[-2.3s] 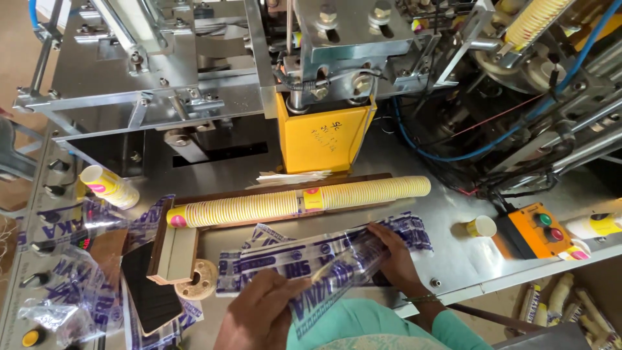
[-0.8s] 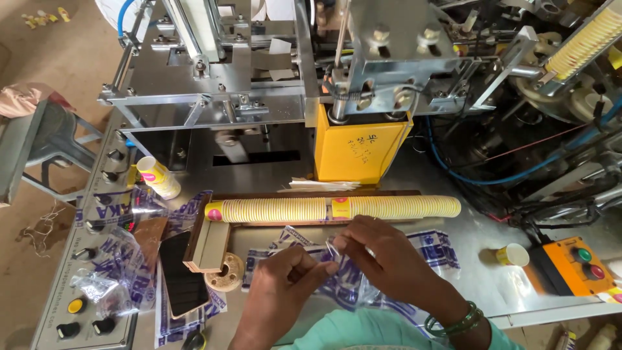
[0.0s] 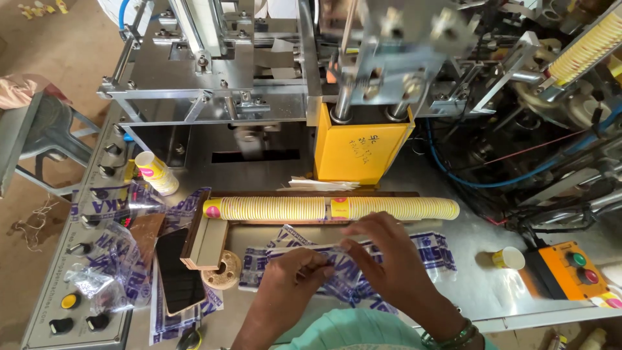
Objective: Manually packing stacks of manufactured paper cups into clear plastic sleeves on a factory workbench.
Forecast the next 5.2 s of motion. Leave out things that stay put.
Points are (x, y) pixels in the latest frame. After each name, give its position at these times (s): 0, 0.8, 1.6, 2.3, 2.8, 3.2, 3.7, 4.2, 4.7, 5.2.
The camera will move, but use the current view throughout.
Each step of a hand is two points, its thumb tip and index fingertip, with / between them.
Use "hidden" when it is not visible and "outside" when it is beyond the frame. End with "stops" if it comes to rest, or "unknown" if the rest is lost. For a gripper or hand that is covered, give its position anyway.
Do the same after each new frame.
long stack of yellow paper cups: (265, 209) (265, 209) (265, 209) (269, 214) (333, 247) (338, 253) (352, 258) (341, 297) (352, 275) (382, 327)
clear plastic sleeve with purple print: (344, 278) (339, 287) (308, 278) (289, 283) (302, 275) (303, 256) (322, 221) (303, 269) (352, 270) (382, 289)
left hand: (332, 271)/(326, 266) (334, 256)/(336, 248) (308, 241)/(308, 244) (238, 227)/(238, 226) (301, 225)/(304, 212) (289, 162)/(287, 156) (322, 246)/(325, 236) (374, 303)/(364, 300) outside/(430, 331) (393, 297)/(386, 268)
right hand: (346, 248)/(348, 237) (345, 259)/(350, 259) (316, 292)/(324, 289) (312, 231)/(304, 200) (312, 217)/(306, 174) (327, 248)/(311, 199) (359, 268)/(354, 226) unknown

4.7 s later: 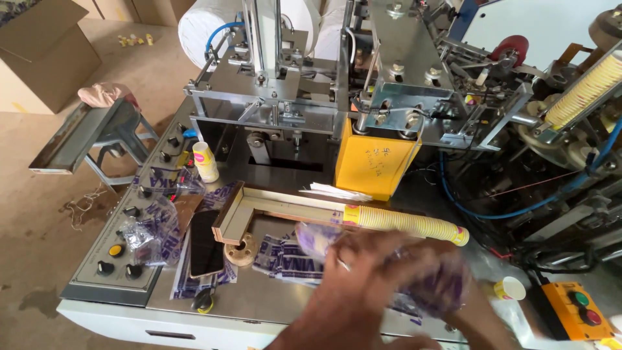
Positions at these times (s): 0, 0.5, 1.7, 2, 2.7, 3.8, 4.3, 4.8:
long stack of yellow paper cups: (364, 258) (387, 297) (366, 306) (360, 315) outside hidden hidden hidden
long stack of yellow paper cups: (407, 224) (407, 224) (407, 224) (407, 224) (407, 224) (308, 217) (294, 208) (288, 205)
clear plastic sleeve with purple print: (364, 258) (388, 276) (366, 295) (361, 304) outside hidden hidden hidden
left hand: (428, 332)/(423, 283) (397, 277)/(393, 254) (374, 272)/(372, 262) (356, 268)/(366, 265) outside/(327, 291) (305, 273)/(304, 272) (330, 222)/(334, 211) (338, 219)/(338, 206)
right hand: (404, 263)/(406, 263) (446, 283)/(438, 278) (399, 248)/(391, 236) (382, 256)/(372, 239) (375, 263)/(371, 263) (366, 235)/(368, 222) (348, 229)/(349, 212) (346, 226)/(351, 207)

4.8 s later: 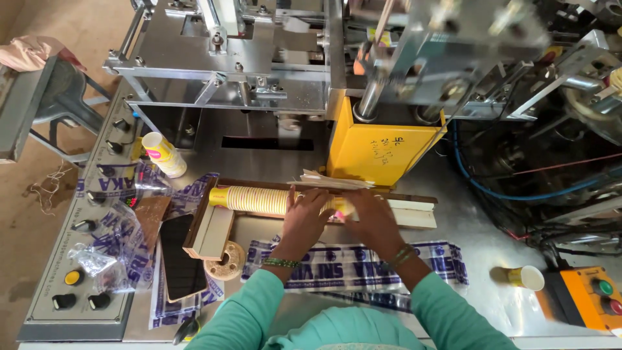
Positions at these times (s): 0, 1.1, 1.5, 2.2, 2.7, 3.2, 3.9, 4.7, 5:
clear plastic sleeve with purple print: (364, 298) (357, 293) (357, 280) (343, 286) (354, 290) (358, 293) (353, 294) (353, 302) (342, 295)
short stack of yellow paper cups: (344, 207) (372, 212) stops
left hand: (331, 211)/(331, 195) (330, 273)/(326, 268) (307, 298)/(319, 283) (319, 284)/(319, 263) (329, 278)/(324, 284) (332, 282)/(321, 285) (335, 278)/(327, 276) (350, 290)/(333, 291) (334, 275)/(323, 274)
right hand: (341, 219)/(346, 195) (384, 290)/(400, 258) (408, 279)/(416, 250) (356, 278)/(350, 260) (357, 254)/(362, 268) (354, 261)/(354, 263) (352, 264)/(347, 253) (348, 275)/(352, 264) (352, 270)/(361, 274)

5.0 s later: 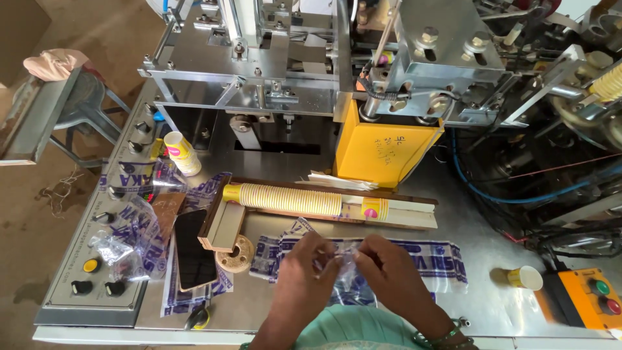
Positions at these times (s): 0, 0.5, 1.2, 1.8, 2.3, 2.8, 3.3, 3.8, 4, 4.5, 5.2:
long stack of yellow paper cups: (284, 199) (284, 199) (323, 232) (349, 267) (350, 270) (340, 273) (352, 303) (325, 310) (394, 329) (459, 280) outside
clear plastic sleeve with purple print: (348, 280) (326, 265) (295, 278) (302, 222) (339, 238) (329, 260) (351, 295) (324, 298) (378, 316) (453, 277) (400, 342)
left hand: (341, 257)/(331, 256) (297, 233)/(299, 239) (286, 216)/(284, 212) (307, 159)/(302, 149) (359, 300)/(366, 295) (394, 293)/(393, 282) outside (338, 289)/(343, 259) (310, 257)/(315, 245) (337, 269)/(339, 256) (394, 344)/(398, 320)
right hand: (358, 255)/(366, 260) (325, 291)/(338, 294) (341, 249)/(345, 216) (337, 242)/(329, 185) (389, 324)/(371, 280) (392, 298)/(390, 251) (393, 294)/(381, 279) outside (491, 329)/(464, 326) (383, 323)/(374, 309) (413, 322)/(409, 301)

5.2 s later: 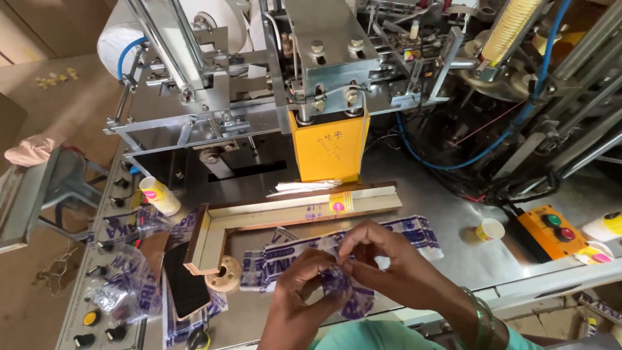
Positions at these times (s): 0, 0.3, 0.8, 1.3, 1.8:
long stack of yellow paper cups: (352, 299) (323, 287) (343, 284) (343, 265) (247, 245)
clear plastic sleeve with purple print: (345, 292) (313, 275) (335, 275) (347, 262) (247, 245)
left hand: (344, 297)/(341, 275) (306, 269)/(302, 246) (326, 273)/(323, 278) (340, 303)/(328, 274) (273, 287)/(256, 279)
right hand: (348, 271)/(342, 255) (333, 276)/(334, 267) (339, 252)/(332, 240) (386, 190)/(387, 188) (320, 228)/(327, 210)

